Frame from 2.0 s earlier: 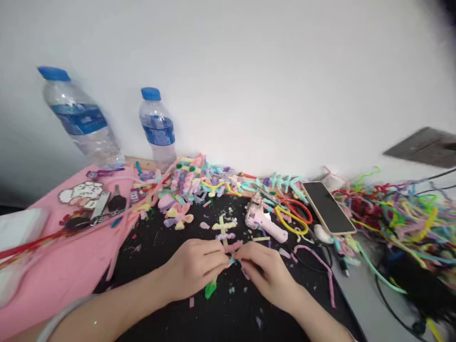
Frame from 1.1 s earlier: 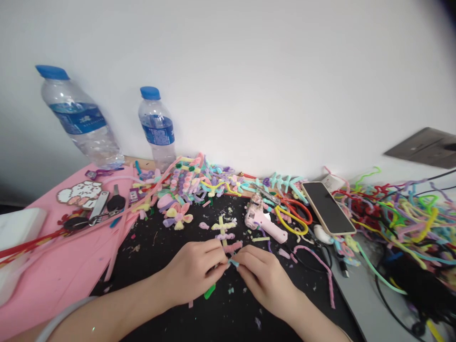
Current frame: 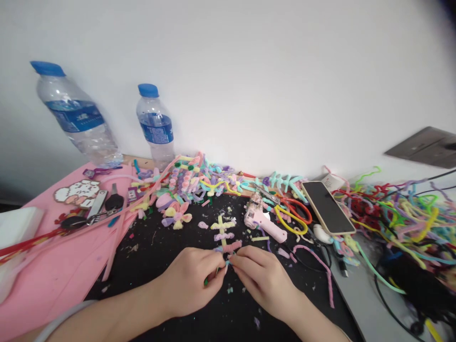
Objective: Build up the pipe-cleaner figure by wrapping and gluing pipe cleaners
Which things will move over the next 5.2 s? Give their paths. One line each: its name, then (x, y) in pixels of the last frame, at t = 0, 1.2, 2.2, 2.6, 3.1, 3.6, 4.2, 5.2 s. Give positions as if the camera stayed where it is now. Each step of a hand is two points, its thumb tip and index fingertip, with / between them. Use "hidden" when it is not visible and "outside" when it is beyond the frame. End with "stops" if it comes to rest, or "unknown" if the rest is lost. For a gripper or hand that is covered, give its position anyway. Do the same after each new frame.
short light-blue pipe-cleaner piece: (228, 262) (227, 257) (233, 264) (233, 273) (233, 264) (235, 253) (226, 247) (228, 249)
left hand: (220, 268)/(215, 279) (216, 262)/(213, 275) (223, 264)/(227, 272) (224, 270)/(224, 282) (231, 266)/(227, 274) (225, 249)/(222, 258) (217, 240)/(224, 242) (219, 251)/(224, 254)
right hand: (237, 266)/(226, 263) (237, 265)/(223, 264) (236, 271)/(236, 272) (235, 273)/(240, 281) (238, 263)/(239, 271) (242, 247)/(243, 260) (237, 248)/(235, 254) (237, 244)/(236, 247)

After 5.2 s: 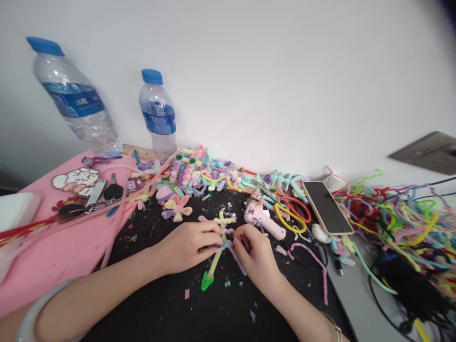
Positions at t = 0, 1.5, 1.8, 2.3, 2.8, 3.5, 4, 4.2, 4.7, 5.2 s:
pink hot glue gun: (261, 216) (259, 215) (259, 215) (272, 233) (255, 242) (257, 240) stops
short light-blue pipe-cleaner piece: (227, 244) (223, 234) (221, 226) (219, 222) (223, 230) stops
left hand: (219, 246)/(223, 249) (215, 232)/(222, 236) (214, 223)/(217, 228) (212, 222)/(215, 228) (216, 231)/(218, 238) stops
right hand: (237, 239)/(235, 243) (270, 221)/(270, 211) (267, 229)/(264, 211) (273, 246)/(268, 236) (260, 254)/(262, 256) (261, 252)/(260, 254) (264, 253)/(272, 261) stops

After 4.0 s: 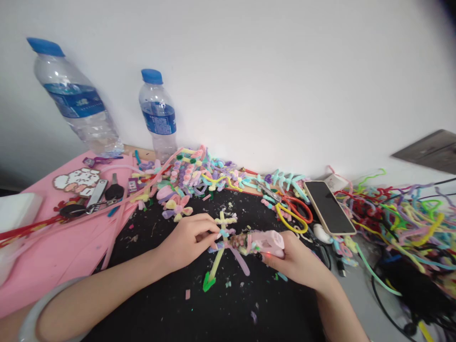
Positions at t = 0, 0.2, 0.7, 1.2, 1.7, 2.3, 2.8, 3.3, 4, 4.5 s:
pink hot glue gun: (259, 242) (262, 241) (259, 241) (261, 242) (258, 243) (257, 242) (259, 242) (264, 241) (257, 220) (261, 224)
short light-blue pipe-cleaner piece: (224, 233) (224, 233) (224, 233) (224, 233) (224, 233) (224, 233) (224, 233) (224, 233) (224, 237) (226, 244)
left hand: (218, 233)/(219, 241) (216, 232)/(219, 241) (217, 233)/(218, 241) (217, 233)/(218, 241) (217, 233)/(219, 240) (217, 234)/(218, 241) (217, 234)/(218, 241) (217, 233)/(218, 241) (217, 235)/(220, 243) (218, 245)/(218, 254)
right hand: (265, 254)/(274, 262) (267, 253)/(274, 261) (266, 253)/(276, 260) (267, 255)/(274, 260) (264, 255)/(273, 259) (264, 254)/(270, 258) (265, 254)/(273, 259) (269, 253)/(278, 259) (268, 230)/(263, 214) (240, 244)/(233, 246)

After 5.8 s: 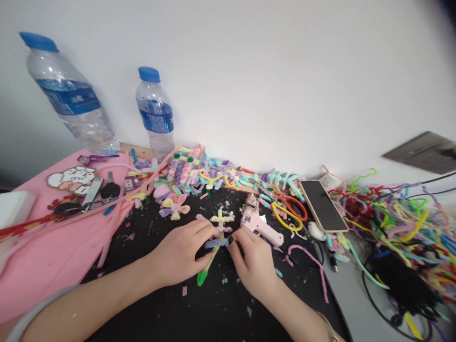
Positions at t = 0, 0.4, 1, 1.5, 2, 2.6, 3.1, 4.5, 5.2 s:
right hand: (235, 240)/(233, 250) (233, 239)/(231, 249) (233, 238)/(230, 249) (232, 237)/(235, 247) (236, 240)/(229, 242) (236, 237)/(230, 240) (236, 239)/(230, 240) (233, 239)/(228, 242) (232, 240)/(226, 243)

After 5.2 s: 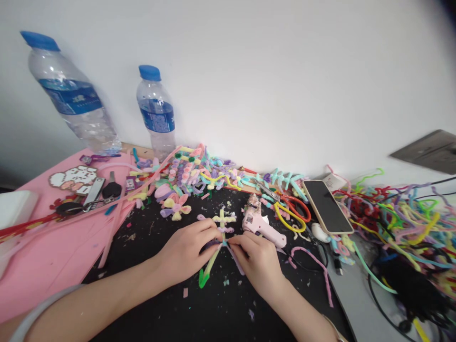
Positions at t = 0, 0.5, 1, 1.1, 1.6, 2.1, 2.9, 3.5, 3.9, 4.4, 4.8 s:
pink hot glue gun: (260, 223) (260, 223) (260, 223) (260, 223) (260, 223) (260, 223) (260, 223) (260, 223) (258, 220) (272, 210) (262, 210)
left hand: (217, 242)/(222, 243) (217, 242)/(221, 243) (217, 242)/(221, 244) (217, 243)/(221, 243) (216, 240)/(221, 242) (218, 240)/(221, 244) (218, 240)/(221, 244) (214, 241)/(218, 242) (216, 248)/(221, 240) (212, 237)/(218, 234) (210, 235)/(217, 232)
right hand: (233, 241)/(228, 244) (233, 242)/(228, 246) (234, 241)/(228, 244) (233, 241)/(228, 244) (234, 241)/(228, 244) (233, 242)/(228, 245) (233, 242)/(228, 246) (262, 229)/(256, 220) (264, 231)/(262, 215) (274, 221)/(275, 206) (272, 223)/(270, 202)

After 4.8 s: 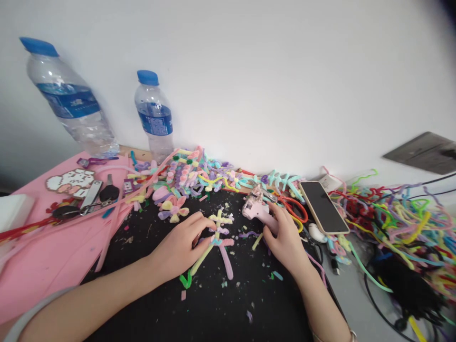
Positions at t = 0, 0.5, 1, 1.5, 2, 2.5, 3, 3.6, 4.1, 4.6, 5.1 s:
short pale-yellow pipe-cleaner piece: (257, 241) (257, 239) (223, 253) (225, 244) (223, 243) (223, 243) (223, 244) (222, 248) (228, 253) (228, 260) (229, 260)
left hand: (208, 236)/(215, 233) (207, 232)/(214, 231) (218, 251)/(220, 256) (216, 243)/(222, 243) (217, 242)/(223, 243) (217, 241)/(223, 243) (221, 241)/(216, 255) (218, 239)/(208, 257) (219, 245)/(209, 265) (230, 244)/(222, 268) (229, 244)/(224, 266)
right hand: (269, 224)/(267, 203) (265, 238)/(260, 242) (232, 254)/(224, 251) (236, 247)/(228, 245) (235, 249)/(226, 247) (233, 249)/(225, 247) (229, 254)/(221, 252) (227, 254)/(229, 262) (235, 247)/(236, 262) (234, 247)/(241, 265) (235, 245)/(238, 266)

